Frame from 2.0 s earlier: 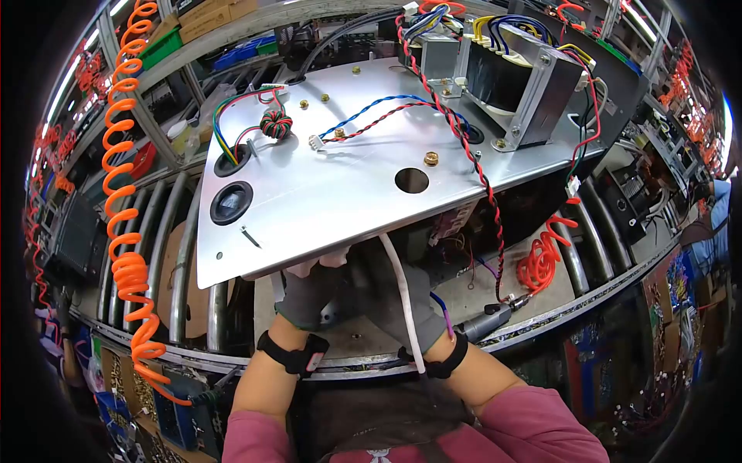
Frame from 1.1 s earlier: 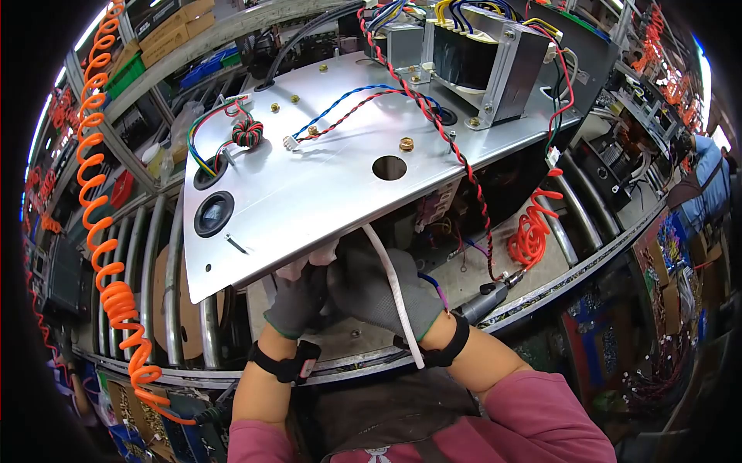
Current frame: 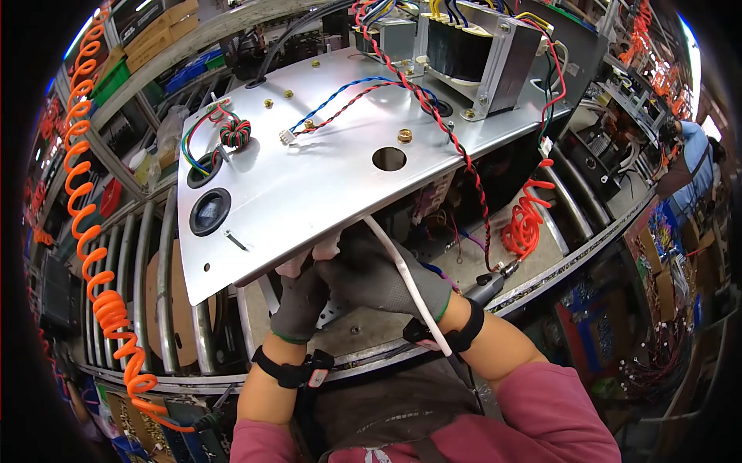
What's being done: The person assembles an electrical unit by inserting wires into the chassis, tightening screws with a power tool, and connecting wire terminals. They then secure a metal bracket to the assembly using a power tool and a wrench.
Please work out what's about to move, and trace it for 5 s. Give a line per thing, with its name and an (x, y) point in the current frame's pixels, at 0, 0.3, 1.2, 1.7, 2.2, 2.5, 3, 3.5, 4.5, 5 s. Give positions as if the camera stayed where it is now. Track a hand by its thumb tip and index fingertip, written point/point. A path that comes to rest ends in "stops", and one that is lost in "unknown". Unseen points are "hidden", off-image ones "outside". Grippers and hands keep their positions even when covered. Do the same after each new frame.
left hand: (330, 265)/(330, 239) (324, 272)/(331, 248) (338, 252)/(337, 228) (350, 254)/(343, 228) (369, 341)/(364, 328) (371, 331)/(367, 323) (353, 279)/(347, 259) (345, 234)/(335, 215) (342, 226)/(330, 210) (343, 227)/(338, 214)
right hand: (331, 272)/(330, 259) (317, 265)/(322, 252) (338, 250)/(358, 245) (349, 250)/(357, 232) (365, 243)/(366, 231) (362, 242)/(361, 226) (359, 251)/(352, 225) (373, 246)/(373, 242) (375, 248)/(367, 234) (369, 254)/(365, 230)

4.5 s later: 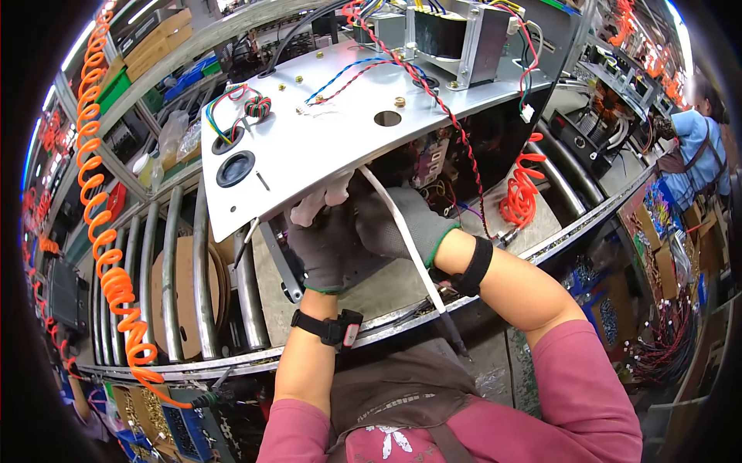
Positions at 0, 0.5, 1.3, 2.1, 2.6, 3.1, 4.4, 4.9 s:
pneumatic screwdriver on orange coiled hose: (496, 244) (496, 244) (496, 244) (496, 244) (480, 268) (478, 296) (430, 312) (428, 319)
left hand: (335, 201)/(324, 187) (335, 199)/(329, 186) (343, 214)/(337, 196) (354, 201)/(339, 189) (353, 205)/(337, 198) (343, 204)/(328, 191) (344, 211)/(326, 193) (344, 216)/(330, 203)
right hand: (366, 217)/(358, 205) (360, 222)/(356, 201) (357, 228)/(359, 223) (378, 263)/(369, 235) (490, 268)/(482, 242) (483, 315)/(489, 288) (433, 308)/(429, 322) (418, 316)/(416, 331)

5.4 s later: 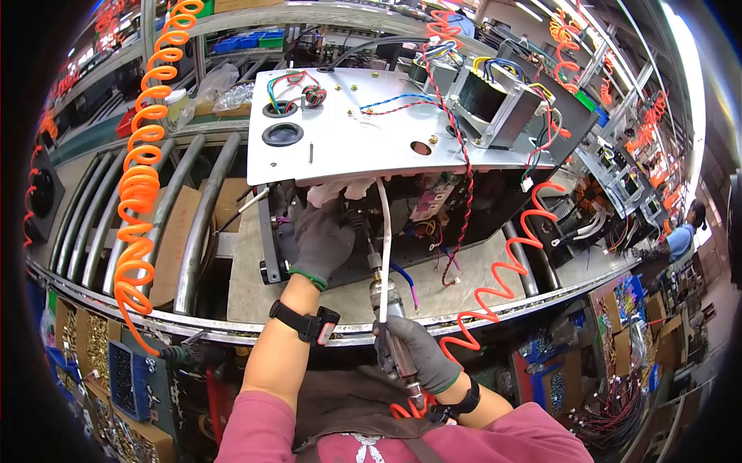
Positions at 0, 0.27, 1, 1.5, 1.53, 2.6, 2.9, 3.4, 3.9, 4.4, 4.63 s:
pneumatic screwdriver on orange coiled hose: (394, 324) (389, 323) (389, 323) (387, 323) (386, 322) stops
left hand: (345, 224)/(340, 204) (345, 218)/(345, 205) (376, 214)/(355, 191) (388, 219)/(332, 175) (388, 220)/(334, 176) (385, 229)/(339, 186) stops
right hand: (391, 319)/(375, 335) (405, 314)/(374, 330) (397, 316)/(375, 332) (385, 319)/(369, 334) (383, 319)/(369, 333) (382, 315)/(368, 333) (381, 314)/(370, 333) stops

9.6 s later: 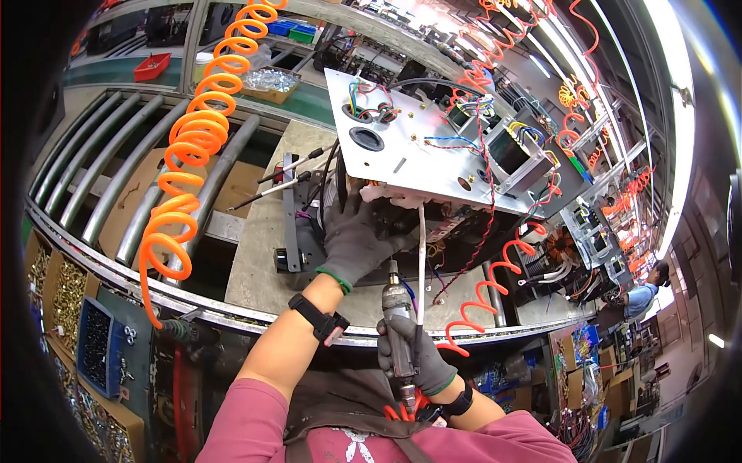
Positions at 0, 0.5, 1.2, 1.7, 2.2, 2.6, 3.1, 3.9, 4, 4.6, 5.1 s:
metal electrical chassis with transformers: (439, 185) (439, 185) (439, 185) (439, 185) (439, 185) (439, 185) (439, 185) (439, 185) (433, 193) (435, 232) (436, 232)
pneumatic screwdriver on orange coiled hose: (399, 329) (400, 329) (374, 403) (381, 400) stops
left hand: (408, 244)/(374, 188) (404, 245)/(373, 192) (382, 211)/(361, 180) (367, 204)/(366, 181) (370, 180)/(373, 167) (366, 190)/(369, 169) (349, 179)/(345, 176) (295, 226)/(283, 222) (297, 225)/(287, 224) (408, 343)/(398, 331) (319, 307)/(301, 291)
right hand: (392, 320)/(382, 331) (394, 319)/(382, 331) (376, 413)/(376, 393) (452, 265)/(465, 240) (398, 196)/(466, 184) (398, 203)/(410, 182) (425, 206)/(460, 197) (514, 209)/(491, 209) (512, 197)/(491, 204) (516, 188)/(508, 194) (554, 229)/(546, 223)

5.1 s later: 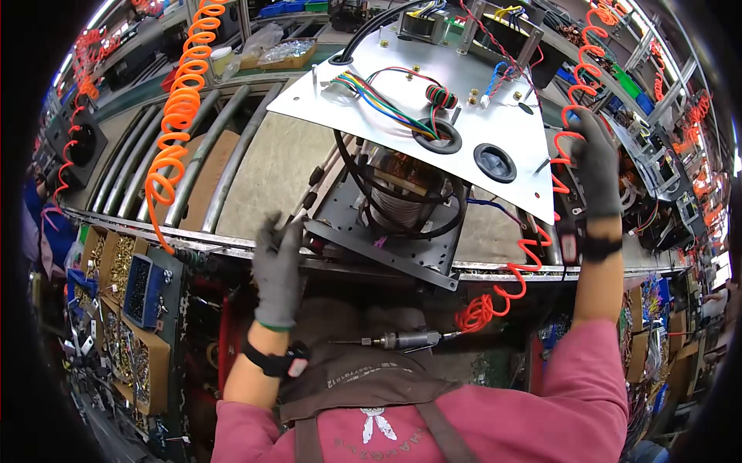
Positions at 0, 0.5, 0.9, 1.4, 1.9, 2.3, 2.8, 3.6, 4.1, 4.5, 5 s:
black cables with white sleeves: (342, 168) (342, 168) (346, 163) (370, 175) (364, 164) (359, 157) (352, 165) (384, 194) stops
left hand: (298, 224)/(290, 214) (339, 191)/(335, 174) (369, 177)/(376, 167) (357, 184)/(368, 175) (318, 125)/(318, 141) (330, 202)/(333, 181) (374, 184)/(379, 177) (299, 169)/(301, 133) (347, 144)/(333, 131) (280, 175)/(273, 161) (278, 219)/(270, 212)
right hand: (578, 121)/(569, 116) (449, 254)/(452, 229) (393, 226)/(403, 187) (377, 215)/(393, 188) (413, 220)/(420, 200) (432, 215)/(446, 198) (453, 230)/(460, 217) (341, 287)/(342, 253) (613, 354)/(616, 349) (649, 363)/(653, 361) (653, 373)/(656, 372)

